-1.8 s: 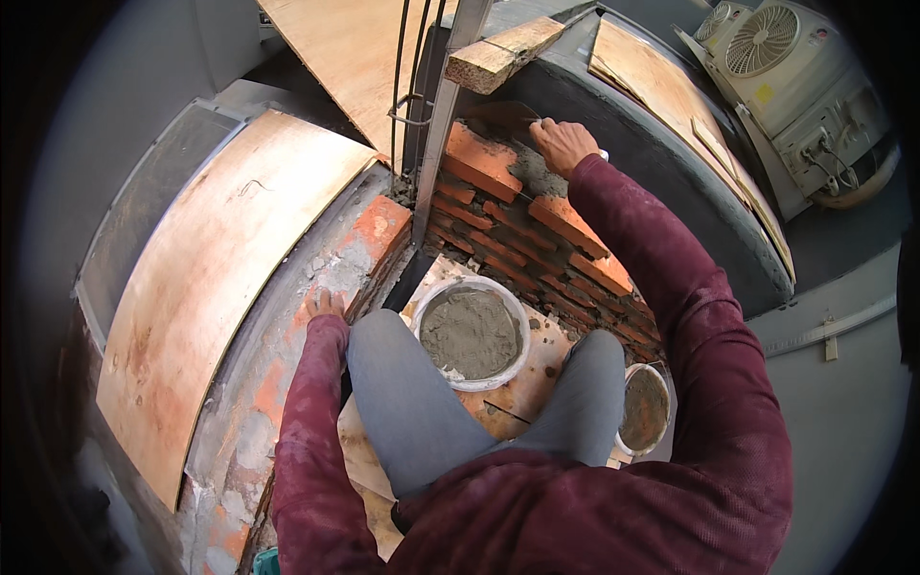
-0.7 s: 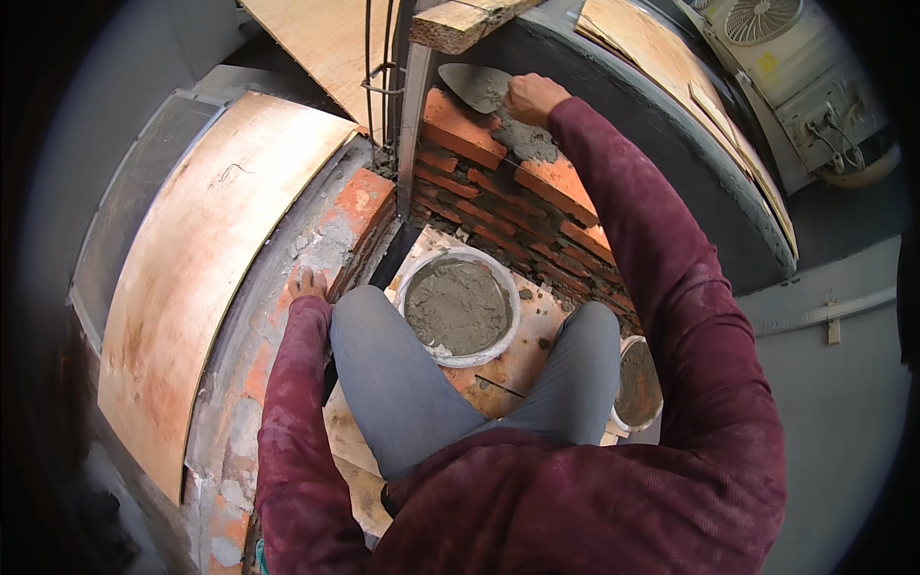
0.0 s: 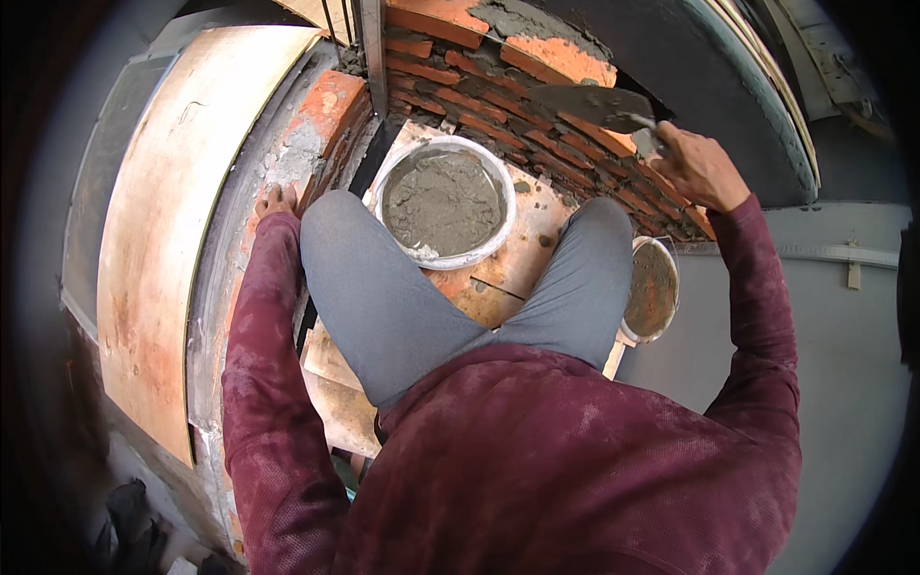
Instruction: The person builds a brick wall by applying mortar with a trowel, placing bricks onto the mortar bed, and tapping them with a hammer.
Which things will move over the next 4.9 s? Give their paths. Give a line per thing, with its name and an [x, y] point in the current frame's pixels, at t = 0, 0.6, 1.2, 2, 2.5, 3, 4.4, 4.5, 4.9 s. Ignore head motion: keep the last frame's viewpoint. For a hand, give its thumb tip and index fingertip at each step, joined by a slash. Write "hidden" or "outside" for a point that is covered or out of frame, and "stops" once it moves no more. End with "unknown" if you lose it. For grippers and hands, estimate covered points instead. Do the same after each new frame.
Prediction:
steel mason's trowel: [607, 108] [461, 223] [499, 211] [526, 103] [555, 90] [550, 126] [475, 217] [480, 199] [514, 86]
right hand: [649, 156]/[652, 137] [484, 223]/[486, 216] [558, 233]/[538, 215] [535, 139]/[546, 128] [570, 149]/[579, 145] [581, 170]/[595, 167] [542, 222]/[525, 220] [535, 182]/[529, 191] [544, 132]/[556, 121]

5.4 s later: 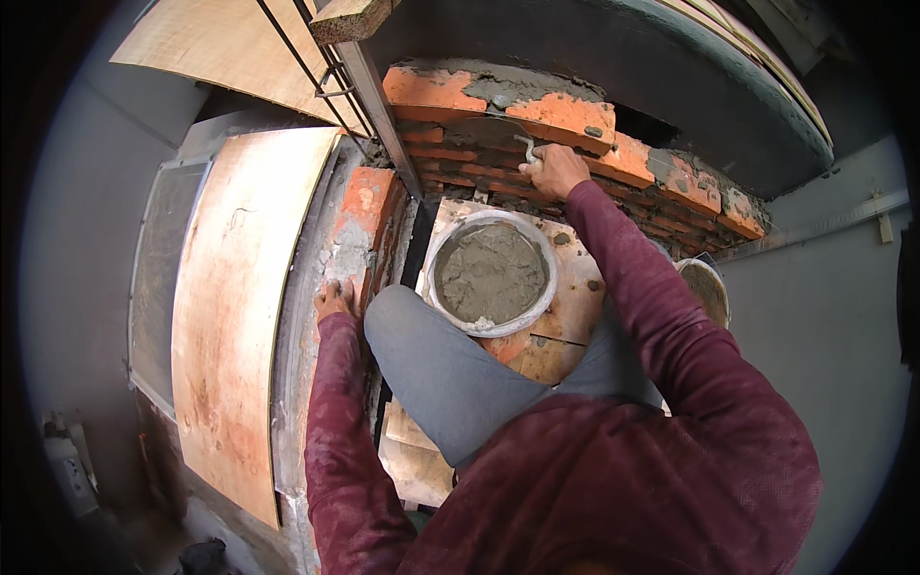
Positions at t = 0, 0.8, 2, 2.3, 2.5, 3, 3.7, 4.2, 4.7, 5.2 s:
steel mason's trowel: [496, 134] [508, 140] [544, 229] [550, 266] [541, 277] [567, 288] [546, 287] [674, 205] [661, 142] [662, 128]
white bucket of mortar: [492, 273] [492, 273] [491, 275] [517, 277] [514, 280] [515, 280] [507, 273] [486, 274] stops
left hand: [352, 306]/[349, 282] [347, 307]/[344, 286] [428, 237]/[422, 243] [470, 237]/[462, 229] [469, 240]/[463, 234] [481, 244]/[473, 235] [432, 218]/[432, 248] [397, 228]/[402, 250] stops
right hand: [524, 169]/[536, 157] [538, 181]/[547, 178] [577, 254]/[583, 250] [574, 295]/[580, 290] [577, 310]/[587, 303] [589, 312]/[599, 309] [571, 307]/[576, 315] [714, 222]/[719, 238] [690, 173]/[697, 169] [692, 147]/[696, 145]

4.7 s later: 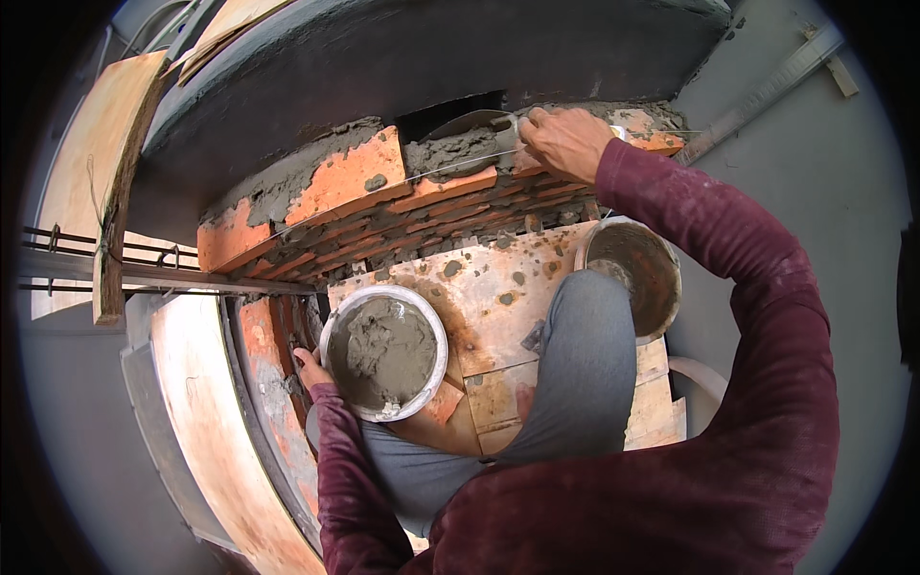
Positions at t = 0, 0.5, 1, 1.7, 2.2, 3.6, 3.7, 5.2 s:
steel mason's trowel: [479, 124] [468, 108] [538, 209] [514, 198] [443, 281] [447, 356] [447, 355] [576, 212]
left hand: [293, 346]/[318, 347] [297, 342]/[318, 345] [299, 335]/[318, 348] [321, 331]/[322, 331] [344, 331]/[335, 319] [363, 325]/[351, 312] [360, 326]/[348, 312] [305, 330]/[314, 354]
right hand: [534, 138]/[543, 127] [518, 106]/[525, 99] [594, 234]/[605, 231] [540, 239]/[548, 237] [517, 287]/[517, 264] [481, 367]/[472, 353] [481, 361]/[471, 349] [613, 252]/[614, 265]

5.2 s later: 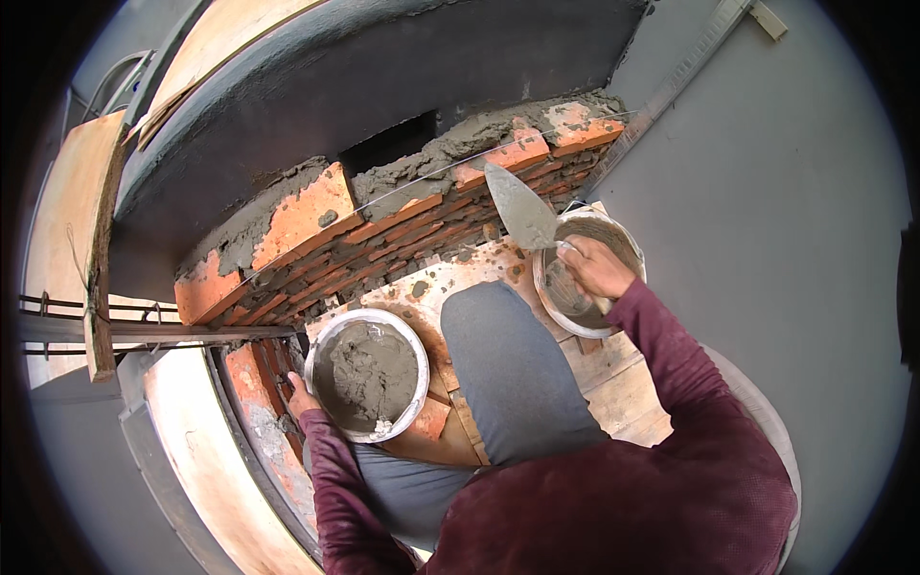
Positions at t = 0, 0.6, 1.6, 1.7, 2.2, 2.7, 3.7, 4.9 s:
steel mason's trowel: [525, 213] [489, 206] [392, 362] [392, 356] [426, 386] [430, 349] [564, 202] [411, 339]
left hand: [290, 367]/[303, 389] [296, 367]/[306, 378] [332, 352]/[320, 341] [333, 352]/[322, 341] [340, 354]/[329, 342] [294, 356]/[315, 351] [285, 357]/[303, 360] [336, 345]/[324, 334]
right hand: [567, 245]/[571, 257] [510, 256]/[517, 253] [438, 360]/[435, 352] [444, 355]/[439, 344] [447, 397]/[445, 380] [473, 347]/[475, 343] [593, 235]/[587, 240] [469, 329]/[462, 316]

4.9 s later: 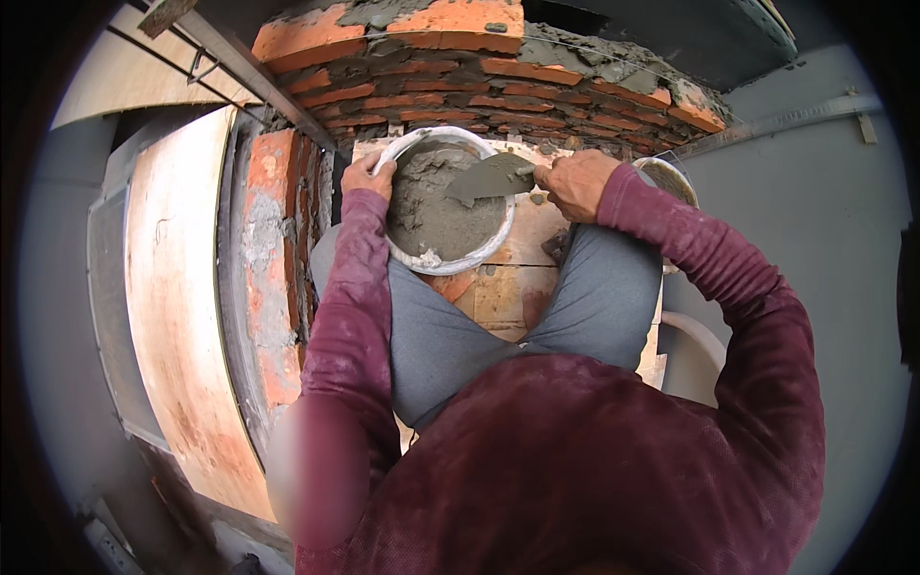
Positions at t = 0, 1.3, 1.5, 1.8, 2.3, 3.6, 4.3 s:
steel mason's trowel: [496, 177] [559, 138] [619, 37] [579, 22] [608, 34] [578, 41] [616, 57]
white bucket of mortar: [440, 200] [417, 205] stops
left hand: [390, 166]/[378, 152] [331, 166]/[339, 197] [333, 168]/[339, 199] [335, 168]/[340, 201] [338, 170]/[340, 203] [523, 512]/[477, 475] [465, 502]/[431, 460]
right hand: [561, 190]/[557, 177] [618, 149]/[616, 159] [668, 67]/[661, 71] [633, 59]/[627, 47] [660, 67]/[647, 40] [622, 48]/[624, 61] [652, 66]/[658, 79]

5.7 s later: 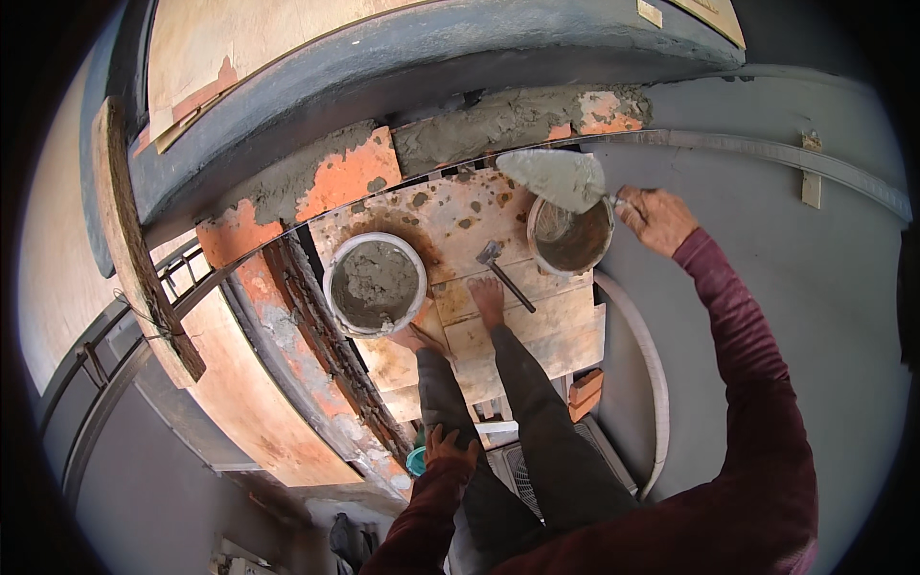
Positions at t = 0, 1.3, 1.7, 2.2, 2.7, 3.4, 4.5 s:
steel mason's trowel: [563, 178] [383, 270] [386, 291] [403, 305] [527, 159] [531, 126] [592, 159]
left hand: [475, 447]/[456, 433] [463, 462]/[451, 446] [469, 462]/[457, 447] [463, 462]/[448, 446] [464, 454]/[450, 440] [478, 453]/[462, 440] [475, 454]/[461, 441]
right hand: [615, 207]/[617, 198] [409, 283]/[405, 274] [413, 304]/[415, 293] [440, 310]/[438, 293] [585, 193]/[581, 181] [578, 135]/[584, 129] [639, 202]/[647, 193]

